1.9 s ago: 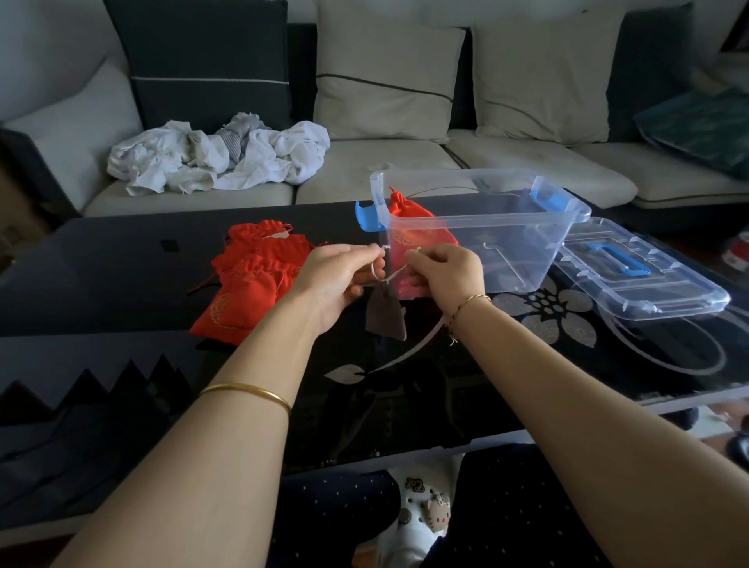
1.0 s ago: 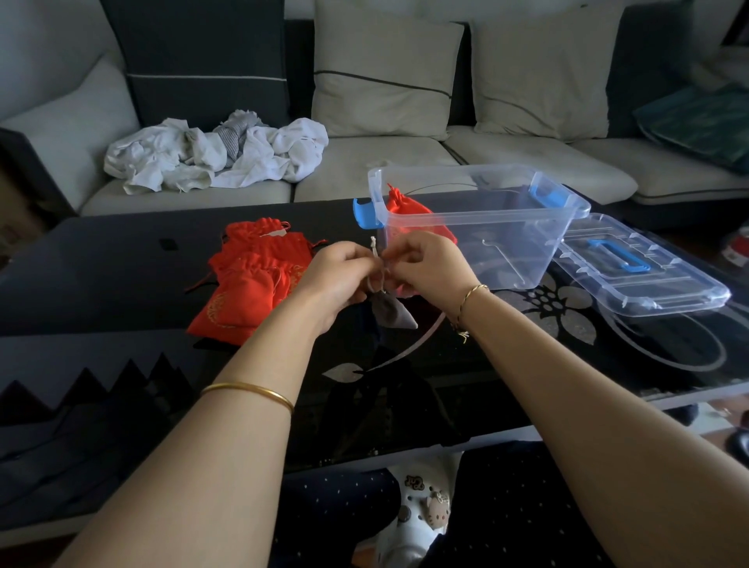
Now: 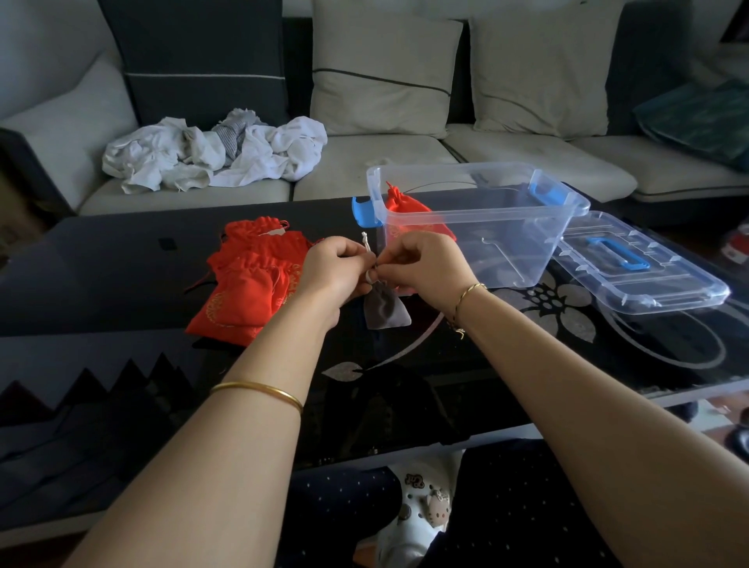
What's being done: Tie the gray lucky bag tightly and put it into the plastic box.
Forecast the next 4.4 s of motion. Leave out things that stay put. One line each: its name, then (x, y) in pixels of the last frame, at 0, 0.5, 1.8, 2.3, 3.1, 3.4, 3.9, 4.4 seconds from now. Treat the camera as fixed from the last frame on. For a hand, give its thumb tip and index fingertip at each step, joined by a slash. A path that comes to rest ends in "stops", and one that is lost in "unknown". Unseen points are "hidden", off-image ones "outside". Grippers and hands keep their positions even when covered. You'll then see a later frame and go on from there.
small gray drawstring pouch: (385, 307) (370, 308) (372, 298) (383, 291) (387, 284) (383, 282) (400, 233) (409, 211)
left hand: (369, 256)/(371, 256) (360, 259)/(372, 257) (368, 250)/(362, 224) (375, 245)/(381, 243) (357, 244)/(358, 250) (363, 247)/(366, 252) (362, 221)/(367, 216) (312, 244)/(321, 232)
right hand: (374, 272)/(377, 265) (368, 260)/(366, 257) (383, 257)/(376, 262) (392, 253)/(384, 258) (403, 246)/(403, 235) (386, 278)/(391, 264) (414, 224)/(416, 238) (409, 212)/(423, 210)

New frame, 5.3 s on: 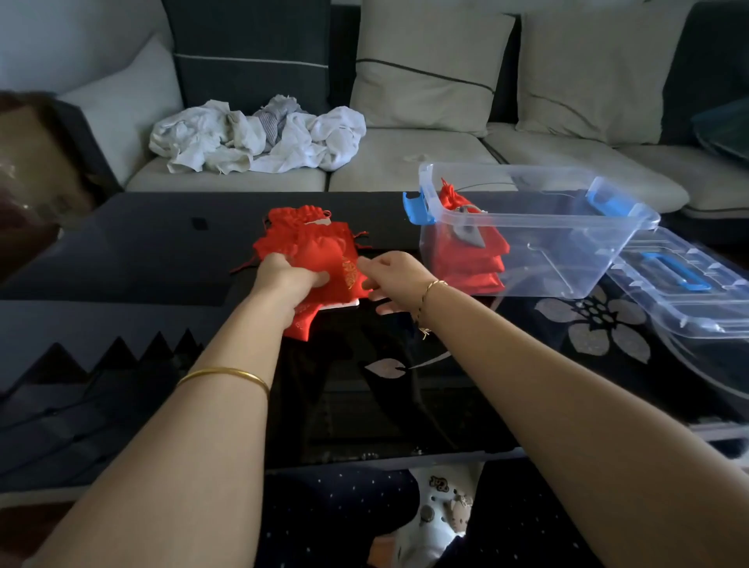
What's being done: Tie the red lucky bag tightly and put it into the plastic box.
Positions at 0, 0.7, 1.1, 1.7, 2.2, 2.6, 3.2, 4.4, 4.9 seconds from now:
small plain red drawstring pouch: (318, 269) (437, 309) (433, 310) (425, 299) (433, 301) (435, 279) (437, 309) (436, 318) (442, 322)
left hand: (333, 275)/(307, 261) (419, 265)/(431, 262) (403, 246)/(410, 245) (349, 242)/(361, 244) (332, 243)/(341, 257) (330, 228)/(343, 234) (456, 243)/(457, 241) (439, 245)/(453, 223) (434, 242)/(444, 233)
right hand: (357, 260)/(358, 280) (454, 298)/(445, 284) (447, 294)/(448, 296) (486, 257)/(493, 280) (502, 255)/(496, 276) (522, 256)/(515, 268) (465, 190)/(457, 230) (441, 253)/(426, 252) (447, 244)/(438, 260)

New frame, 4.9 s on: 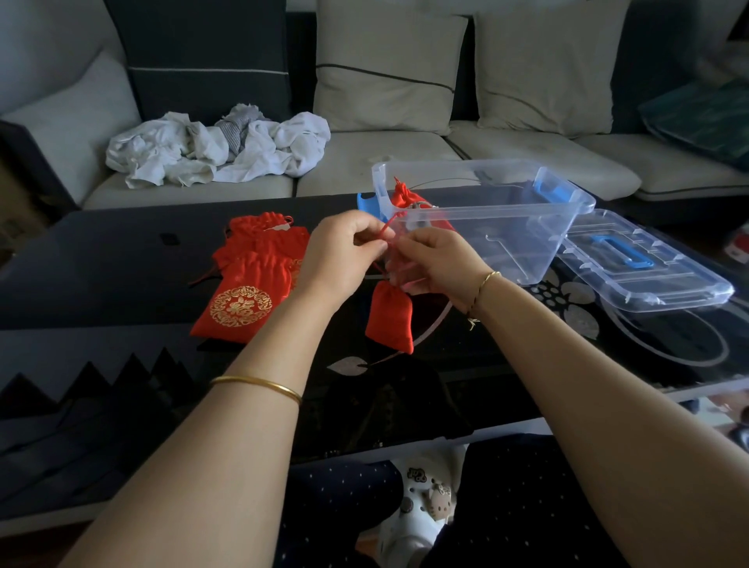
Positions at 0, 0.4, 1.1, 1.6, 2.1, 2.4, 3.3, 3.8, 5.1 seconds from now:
small plain red drawstring pouch: (390, 316) (383, 301) (380, 295) (395, 313) (386, 313) (391, 312) (376, 303) (391, 295) (429, 164)
left hand: (383, 240)/(391, 231) (350, 237)/(350, 258) (363, 231)/(371, 253) (397, 268)/(393, 278) (377, 258)/(382, 262) (373, 258)/(377, 263) (380, 252)/(385, 245) (389, 263)/(386, 261) (362, 204)/(370, 203)
right hand: (396, 241)/(389, 257) (423, 230)/(432, 242) (430, 237)/(424, 249) (413, 217)/(390, 248) (388, 270)/(397, 255) (373, 277)/(385, 264) (390, 267)/(391, 273) (390, 263)/(390, 265) (437, 161)/(443, 172)

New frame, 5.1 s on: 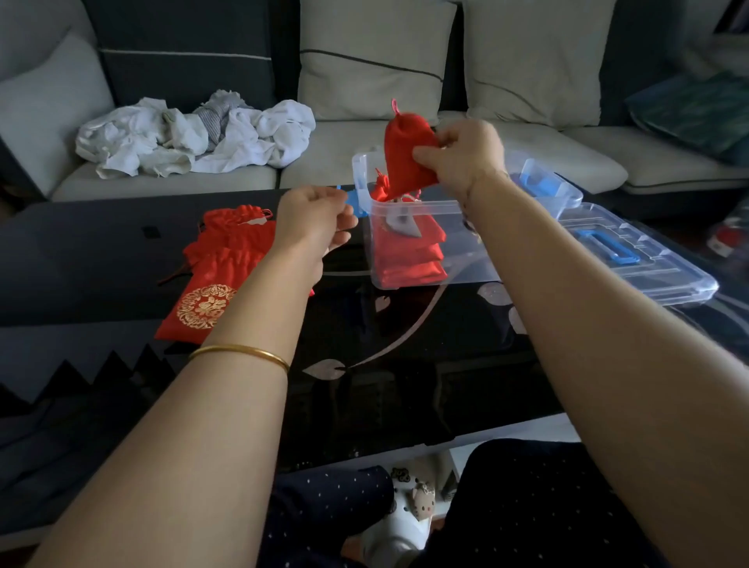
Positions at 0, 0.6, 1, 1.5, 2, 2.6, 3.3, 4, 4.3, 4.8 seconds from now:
small plain red drawstring pouch: (408, 155) (396, 212) (391, 200) stops
red drawstring pouch with gold emblem: (208, 301) (208, 301) (221, 284) (243, 301) (359, 286) (372, 285) (361, 284) (355, 280) (353, 291) (354, 292)
left hand: (338, 198)/(346, 196) (282, 234)/(299, 233) (222, 294)/(190, 279) (244, 293)/(227, 286) (342, 256)/(341, 249) (329, 237)/(329, 251) (300, 228)/(311, 248) (247, 189)/(272, 213) (369, 208)/(375, 198) (379, 207)/(388, 211)
right hand: (418, 151)/(423, 164) (389, 197)/(410, 190) (294, 253)/(303, 263) (268, 286)/(278, 295) (390, 256)/(385, 246) (424, 223)/(412, 239) (422, 233)/(423, 253) (462, 220)/(458, 224) (398, 160)/(390, 185) (380, 194)/(371, 226)

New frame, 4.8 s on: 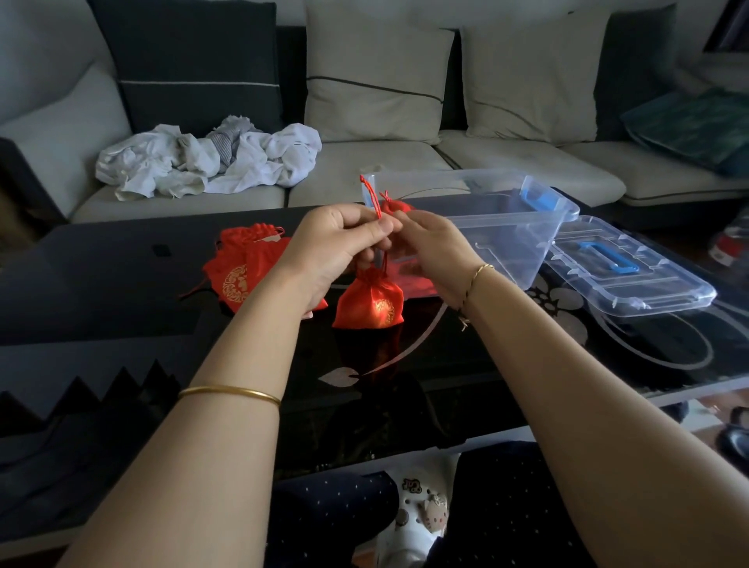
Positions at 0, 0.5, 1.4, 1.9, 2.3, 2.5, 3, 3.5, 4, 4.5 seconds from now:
red drawstring pouch with gold emblem: (371, 301) (371, 315) (365, 318) (367, 311) (366, 313) (363, 315) (354, 319) (353, 314) (353, 312) (364, 299)
left hand: (391, 224)/(400, 227) (381, 236)/(399, 218) (355, 214)/(369, 216) (323, 206)/(353, 227) (324, 202)/(353, 223) (324, 203)/(353, 224) (319, 210)/(350, 224) (307, 210)/(339, 224) (306, 219)/(338, 238) (297, 227)/(321, 238)
right hand: (391, 212)/(383, 241) (399, 226)/(388, 241) (410, 199)/(410, 234) (403, 234)/(395, 245) (385, 247)/(368, 241) (376, 258)/(355, 244) (365, 263)/(354, 256) (379, 243)/(373, 245) (422, 229)/(406, 217) (417, 229)/(412, 208)

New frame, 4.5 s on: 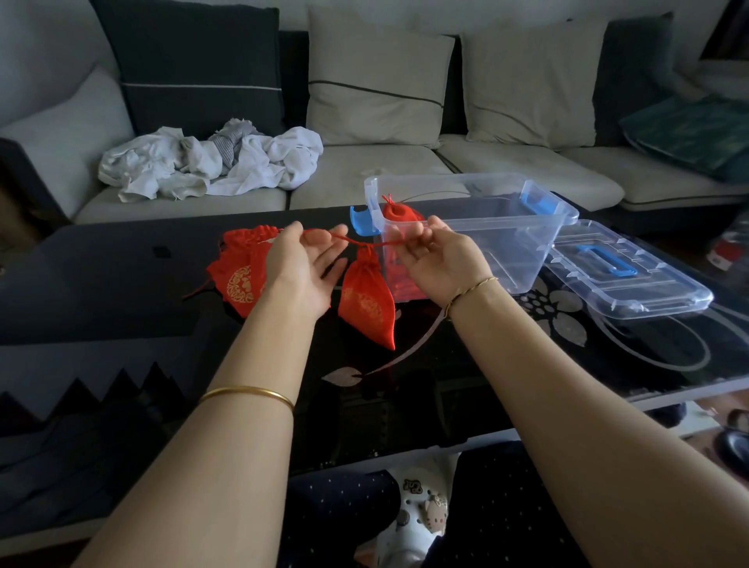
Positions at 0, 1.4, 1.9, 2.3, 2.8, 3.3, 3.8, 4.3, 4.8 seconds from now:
red drawstring pouch with gold emblem: (367, 300) (380, 321) (379, 322) (374, 319) (392, 308) (393, 304) (382, 308) (379, 308) (393, 297)
left hand: (302, 229)/(326, 239) (378, 232)/(387, 243) (372, 234)/(384, 243) (353, 226)/(359, 230) (397, 249)/(394, 244) (391, 251)/(390, 239) (394, 251)/(392, 248) (356, 240)/(362, 251) (368, 242)/(376, 245)
right hand: (419, 231)/(414, 211) (402, 251)/(394, 241) (378, 259)/(376, 250) (372, 254)/(373, 263) (389, 253)/(401, 256) (395, 250)/(407, 254) (391, 254)/(398, 258) (418, 251)/(417, 263) (390, 315)/(398, 291)

